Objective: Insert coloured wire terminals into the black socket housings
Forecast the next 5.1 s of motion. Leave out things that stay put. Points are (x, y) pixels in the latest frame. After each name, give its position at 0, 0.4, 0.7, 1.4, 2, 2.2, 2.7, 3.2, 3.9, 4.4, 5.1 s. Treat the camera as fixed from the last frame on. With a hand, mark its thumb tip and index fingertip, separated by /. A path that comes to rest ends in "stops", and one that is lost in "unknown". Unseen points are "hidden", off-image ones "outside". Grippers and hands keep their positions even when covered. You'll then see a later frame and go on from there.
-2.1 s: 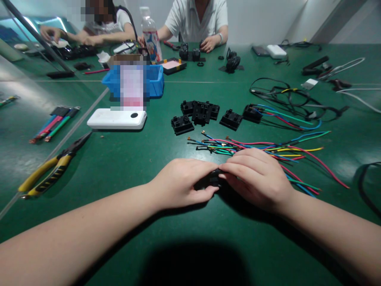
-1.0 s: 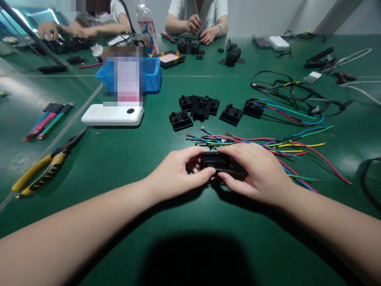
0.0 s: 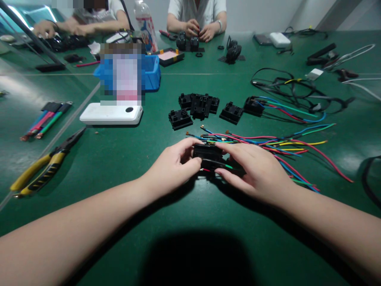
black socket housing with red and green wires: (207, 159) (207, 161) (205, 160) (206, 162) (203, 158) (203, 160) (206, 163) (208, 159) (206, 160) (204, 157) (189, 126)
bundle of coloured wires: (259, 143) (259, 143) (259, 143) (259, 143) (259, 143) (259, 143) (259, 143) (259, 143) (259, 143) (260, 150) (244, 151)
left hand: (200, 162)/(207, 151) (207, 158)/(210, 152) (206, 156)/(209, 150) (206, 157)/(207, 151) (205, 152)/(206, 147) (202, 153)/(205, 150) (200, 157)/(196, 161) (204, 158)/(207, 150) (207, 162)/(209, 151) (207, 156)/(205, 145) (186, 128)/(183, 120)
right hand: (218, 172)/(216, 147) (216, 174)/(215, 152) (223, 169)/(216, 154) (227, 174)/(219, 171) (232, 168)/(216, 160) (231, 169)/(216, 162) (229, 163)/(216, 155) (231, 157)/(216, 151) (216, 223)/(209, 217) (283, 174)/(282, 170) (239, 160)/(234, 147)

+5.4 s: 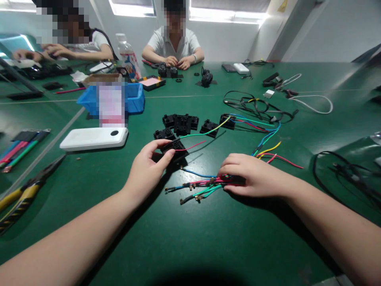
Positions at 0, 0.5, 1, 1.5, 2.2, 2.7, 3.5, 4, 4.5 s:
black socket housing with red and green wires: (174, 151) (173, 150) (181, 158) (186, 173) (182, 183) (182, 183) (188, 183) (192, 182) (192, 182)
bundle of coloured wires: (225, 181) (225, 159) (234, 150) (233, 149) (236, 149) (235, 151) (234, 155) (232, 158) (230, 160)
yellow wire with terminal: (266, 151) (270, 150) hidden hidden hidden hidden (283, 147) (280, 150) (279, 149)
left hand: (174, 151)/(171, 143) (171, 149)/(167, 140) (178, 158)/(175, 150) (179, 167)/(179, 163) (182, 176)/(182, 171) (181, 174)/(180, 170) (187, 178)/(188, 174) (193, 182)/(193, 172) (196, 188)/(198, 174)
right hand: (227, 188)/(219, 180) (226, 162)/(219, 156) (241, 157)/(240, 149) (241, 151)/(236, 150) (256, 138)/(252, 138) (238, 157)/(233, 150) (239, 150)/(232, 149) (234, 163)/(228, 154) (236, 162)/(232, 160)

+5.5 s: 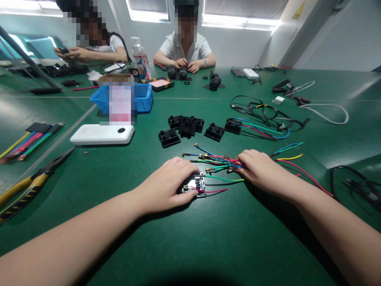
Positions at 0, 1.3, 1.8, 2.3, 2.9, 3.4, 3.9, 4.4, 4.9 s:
black socket housing with red and green wires: (193, 184) (174, 157) (180, 156) stops
bundle of coloured wires: (233, 164) (245, 156) (223, 184) (222, 185) (223, 185) (223, 185) (227, 187) stops
blue wire with terminal: hidden (219, 141) (208, 162) (208, 162) (217, 163) (227, 166) hidden hidden hidden
left hand: (197, 192)/(200, 177) (173, 162)/(174, 149) (174, 161)/(181, 148) (176, 161)/(179, 149) (175, 163)/(179, 148) (174, 160)/(178, 148) (228, 217)/(222, 178) (227, 197)/(225, 182) (239, 209)/(234, 179)
right hand: (237, 169)/(240, 168) (252, 163)/(245, 165) (225, 195)/(215, 169) (225, 184)/(219, 183) (230, 176)/(227, 176) (243, 159)/(236, 157) (238, 154)/(232, 155) (253, 145)/(252, 147) (273, 173)/(261, 164)

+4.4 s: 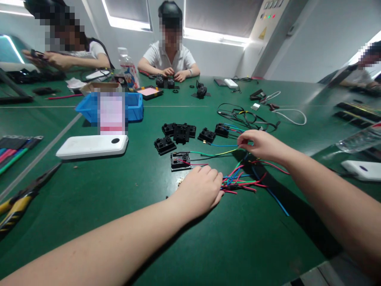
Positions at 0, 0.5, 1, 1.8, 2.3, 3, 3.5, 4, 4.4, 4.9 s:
black socket housing with red and green wires: (180, 161) (180, 161) (180, 161) (180, 161) (180, 161) (180, 161) (180, 161) (182, 161) (186, 166) (187, 165)
bundle of coloured wires: (225, 183) (225, 184) (224, 185) (218, 190) (217, 189) (206, 196) stops
yellow wire with terminal: hidden hidden hidden (265, 200) (255, 186) (236, 162) (234, 165) (230, 166) (221, 163) (223, 165)
blue wire with terminal: hidden hidden hidden (261, 211) hidden hidden (192, 190) (192, 190) (192, 190) (192, 187)
left hand: (225, 194)/(221, 181) (236, 202)/(229, 177) (219, 192)/(220, 190) (210, 194)/(214, 191) (210, 194)/(214, 190) (205, 189)/(191, 179) (182, 181)/(191, 177) (178, 166)/(180, 151) (181, 169)/(183, 156) (181, 177)/(182, 174)
right hand: (240, 147)/(240, 148) (258, 169)/(248, 162) (260, 158)/(253, 150) (257, 201)/(266, 203) unknown

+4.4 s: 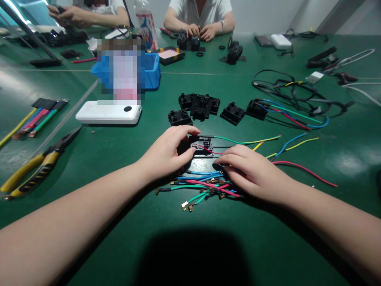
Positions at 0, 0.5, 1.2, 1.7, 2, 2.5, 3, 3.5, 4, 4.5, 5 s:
yellow wire with terminal: (252, 149) (253, 152) (252, 150) (255, 149) (257, 148) (244, 152) stops
blue wire with terminal: (204, 173) (206, 172) (208, 166) (211, 160) (212, 157) (219, 181) (219, 179) (219, 178) (220, 173) (219, 172) (214, 167)
left hand: (194, 149)/(199, 134) (193, 159)/(195, 155) (189, 165)/(191, 166) (198, 159)/(197, 159) (205, 164)/(204, 158) (209, 182)/(217, 169) (213, 183)/(217, 179) (213, 182)/(213, 187) (208, 176)/(217, 174) (211, 174)/(217, 172) (207, 169)/(207, 173)
right hand: (227, 170)/(215, 167) (227, 177)/(221, 176) (234, 165)/(221, 158) (230, 168)/(216, 162) (236, 166)/(220, 159) (227, 182)/(235, 184) (228, 181)/(237, 185) (225, 182)/(236, 187) (232, 175)/(231, 178) (236, 176)/(219, 171) (229, 180)/(222, 177)

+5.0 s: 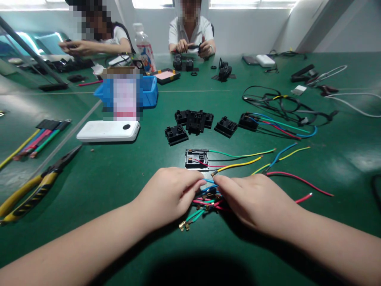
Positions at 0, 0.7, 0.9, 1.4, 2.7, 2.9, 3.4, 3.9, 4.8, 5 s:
black socket housing with red and green wires: (197, 160) (196, 164) (196, 169) stops
blue wire with terminal: (210, 182) (228, 153) (219, 159) (216, 161) stops
left hand: (202, 185)/(203, 188) (192, 168)/(195, 148) (193, 172)/(197, 156) (195, 175)/(200, 161) (194, 173)/(203, 167) (193, 174)/(204, 166) stops
right hand: (225, 195)/(218, 192) (236, 161)/(226, 155) (233, 164)/(224, 161) (231, 168)/(222, 165) (232, 167)/(221, 162) stops

